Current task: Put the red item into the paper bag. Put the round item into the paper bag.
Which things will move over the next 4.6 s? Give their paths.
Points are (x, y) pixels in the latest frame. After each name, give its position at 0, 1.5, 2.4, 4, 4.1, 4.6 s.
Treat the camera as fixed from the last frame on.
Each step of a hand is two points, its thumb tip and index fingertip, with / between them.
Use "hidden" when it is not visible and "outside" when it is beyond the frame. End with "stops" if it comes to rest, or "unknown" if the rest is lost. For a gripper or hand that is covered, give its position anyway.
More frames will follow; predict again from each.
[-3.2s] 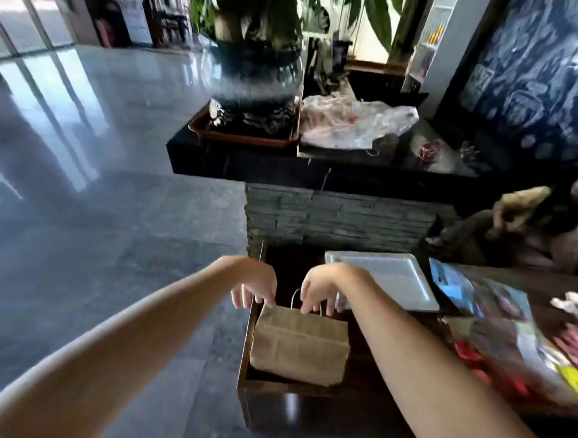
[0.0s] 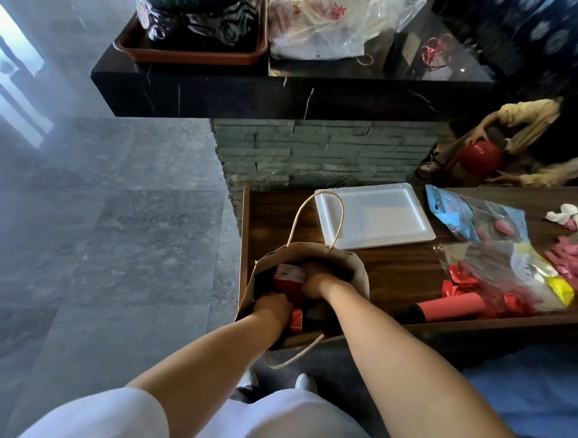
brown paper bag: (305, 294) (288, 305) (312, 295) stops
red box: (290, 285) (284, 299) (305, 288) (301, 306) stops
left hand: (284, 310)/(282, 307) (274, 293)/(258, 284) (268, 274)/(283, 273) (300, 299)/(293, 302) (295, 291)/(289, 292) (295, 298)/(289, 299)
right hand: (297, 280)/(301, 269) (302, 295)/(301, 289) (320, 281)/(327, 281) (325, 311)/(328, 299) (322, 308)/(326, 290) (334, 297)/(336, 288)

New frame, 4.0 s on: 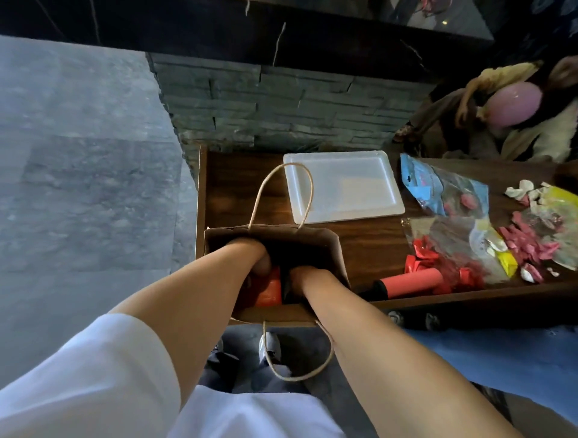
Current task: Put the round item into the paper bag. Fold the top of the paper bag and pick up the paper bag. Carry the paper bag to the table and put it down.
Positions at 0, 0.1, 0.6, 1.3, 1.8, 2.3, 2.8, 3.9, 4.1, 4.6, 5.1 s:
brown paper bag: (275, 274) (275, 274) (275, 274) (275, 274) (273, 280) (272, 285) (270, 279) (276, 265) (223, 263) outside hidden
round brown-lidded container: (292, 288) (294, 291) (297, 285) (312, 284) hidden hidden hidden hidden hidden hidden hidden
left hand: (263, 281)/(255, 283) (257, 272)/(251, 271) (256, 280)/(250, 279) (204, 316)/(222, 276) (224, 287)/(229, 282) (242, 287)/(250, 280) (249, 284)/(252, 279) (220, 262)/(231, 261) (132, 282)/(136, 279) unknown
right hand: (288, 292)/(293, 278) (286, 289)/(291, 267) (299, 278)/(301, 267) (346, 303)/(351, 270) (325, 283)/(321, 275) (311, 278)/(315, 258) (299, 283)/(298, 278) (298, 269)/(303, 262) (237, 277)/(241, 268) unknown

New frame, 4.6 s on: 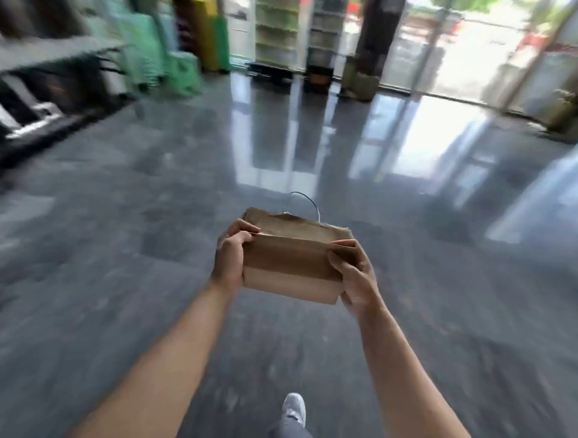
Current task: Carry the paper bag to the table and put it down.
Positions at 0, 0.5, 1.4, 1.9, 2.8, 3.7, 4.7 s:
brown paper bag: (294, 257) (47, 230) (74, 103) (46, 62) outside outside outside
left hand: (251, 240)/(259, 237) outside (29, 103)/(34, 97) (10, 60)/(13, 53) outside outside outside
right hand: (324, 256)/(328, 252) (84, 210)/(84, 202) (93, 96)/(96, 91) (64, 58)/(65, 55) (15, 19)/(12, 14) outside outside

